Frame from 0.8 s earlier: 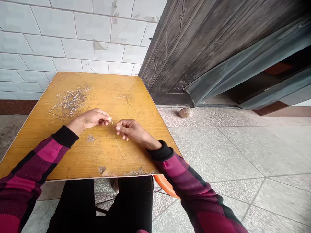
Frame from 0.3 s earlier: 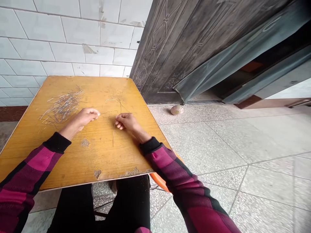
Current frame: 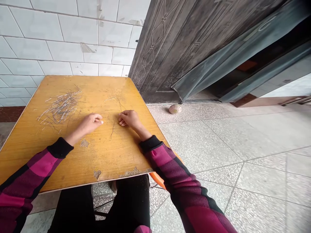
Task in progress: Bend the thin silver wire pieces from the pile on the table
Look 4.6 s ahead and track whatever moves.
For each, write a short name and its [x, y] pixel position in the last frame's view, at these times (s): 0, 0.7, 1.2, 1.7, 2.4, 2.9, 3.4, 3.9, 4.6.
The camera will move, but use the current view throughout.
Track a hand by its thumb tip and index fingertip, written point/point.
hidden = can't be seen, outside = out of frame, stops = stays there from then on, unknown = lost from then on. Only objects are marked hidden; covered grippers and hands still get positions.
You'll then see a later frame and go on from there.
thin silver wire: [114, 126] [123, 110] [114, 112] stops
thin silver wire: hidden hidden hidden hidden hidden hidden hidden [64, 122] [75, 121]
left hand: [103, 123]/[103, 121] [115, 143]/[116, 134] [61, 117]/[63, 117] [55, 133]/[56, 136] [56, 132]/[58, 135] [57, 133]/[63, 133] [63, 132]/[64, 133] [61, 126]/[64, 130] [73, 119]/[71, 119]
right hand: [119, 115]/[119, 117] [121, 116]/[119, 117] [114, 128]/[110, 121] [115, 124]/[112, 118] [120, 119]/[118, 112] [119, 121]/[116, 115] [118, 121]/[115, 115] [117, 122]/[115, 115] [115, 119]/[112, 113]

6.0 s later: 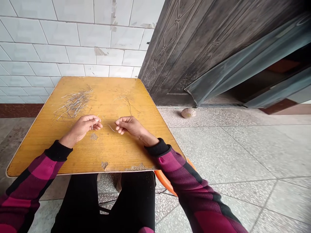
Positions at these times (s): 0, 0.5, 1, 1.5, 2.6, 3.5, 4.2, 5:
thin silver wire: [110, 126] [110, 127] [114, 122] [118, 125] [119, 133] [111, 126] [110, 124] [115, 133]
left hand: [100, 120]/[100, 122] [100, 121]/[101, 126] [108, 126]/[109, 129] [103, 125]/[104, 124] [111, 124]/[113, 126] [107, 114]/[108, 113] [101, 105]/[100, 112] [109, 123]/[105, 125]
right hand: [115, 122]/[117, 126] [116, 121]/[118, 126] [121, 113]/[120, 115] [121, 116]/[118, 118] [115, 129]/[112, 123] [110, 134]/[111, 131] [114, 132]/[112, 133] [123, 144]/[120, 140]

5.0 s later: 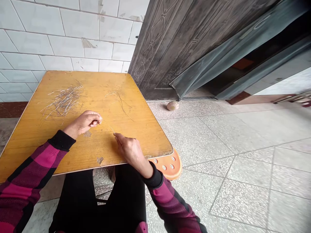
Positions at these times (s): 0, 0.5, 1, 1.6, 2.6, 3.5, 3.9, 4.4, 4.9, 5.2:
thin silver wire: [108, 129] [112, 143] [108, 143] [114, 149] [122, 114] [116, 101] stops
left hand: [102, 119]/[98, 122] [105, 123]/[100, 126] [107, 131]/[101, 133] [110, 127]/[107, 131] [100, 118]/[100, 114] [95, 116]/[97, 114] [95, 116]/[97, 114] [95, 116]/[97, 114] [95, 116]/[97, 114] [75, 112]/[77, 112]
right hand: [117, 139]/[114, 135] [117, 158]/[110, 159] [135, 168]/[129, 167] [110, 136]/[112, 140] [122, 112]/[122, 112] [116, 94]/[115, 96] [114, 92]/[113, 93] [116, 105]/[115, 108] [115, 92]/[113, 93] [113, 102]/[111, 102]

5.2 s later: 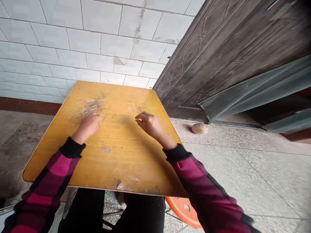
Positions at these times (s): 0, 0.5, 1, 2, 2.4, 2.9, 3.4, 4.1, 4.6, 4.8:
thin silver wire: hidden [73, 128] [71, 120] [119, 137] [124, 145] [126, 138] [129, 132] [119, 134] [119, 134] [119, 132]
left hand: [98, 123]/[100, 124] [68, 130]/[66, 133] [66, 126]/[66, 128] [119, 133]/[115, 133] [115, 131]/[115, 133] [118, 132]/[117, 132] [122, 135]/[123, 135] [117, 132]/[116, 136] [116, 131]/[115, 136] [115, 126]/[111, 130]
right hand: [138, 119]/[135, 119] [129, 139]/[126, 140] [128, 141]/[126, 142] [130, 136]/[126, 136] [129, 134]/[128, 136] [129, 134]/[130, 137] [135, 127]/[136, 128] [135, 138]/[134, 132] [126, 144]/[127, 148] [128, 144]/[127, 147]

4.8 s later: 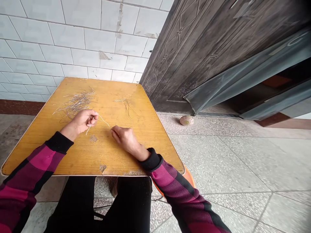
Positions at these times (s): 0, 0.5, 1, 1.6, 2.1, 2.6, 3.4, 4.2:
thin silver wire: [103, 120] [101, 127] [109, 135] [110, 134] [115, 121] [117, 120] [113, 122] [108, 131]
left hand: [98, 114]/[94, 117] [95, 110]/[88, 113] [107, 120]/[100, 124] [109, 120]/[105, 126] [100, 110]/[99, 116] [101, 114]/[102, 115] [101, 113]/[101, 117] [105, 126]/[100, 130]
right hand: [112, 131]/[112, 135] [111, 141]/[112, 145] [109, 134]/[105, 135] [110, 135]/[108, 135] [114, 127]/[112, 126] [113, 124]/[113, 124] [112, 127]/[112, 128] [107, 132]/[103, 131]

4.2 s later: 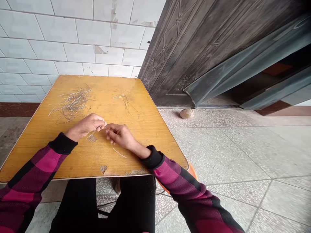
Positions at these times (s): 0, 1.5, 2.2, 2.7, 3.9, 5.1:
thin silver wire: [106, 131] [96, 123] [106, 136] [107, 141] [110, 126] [122, 118]
left hand: [103, 126]/[98, 130] [88, 107]/[78, 111] [104, 120]/[93, 124] [108, 123]/[96, 127] [95, 107]/[94, 110] [98, 112]/[98, 113]
right hand: [106, 131]/[102, 131] [105, 144]/[104, 145] [107, 136]/[102, 138] [109, 142]/[105, 145] [111, 136]/[111, 130] [121, 124]/[121, 121]

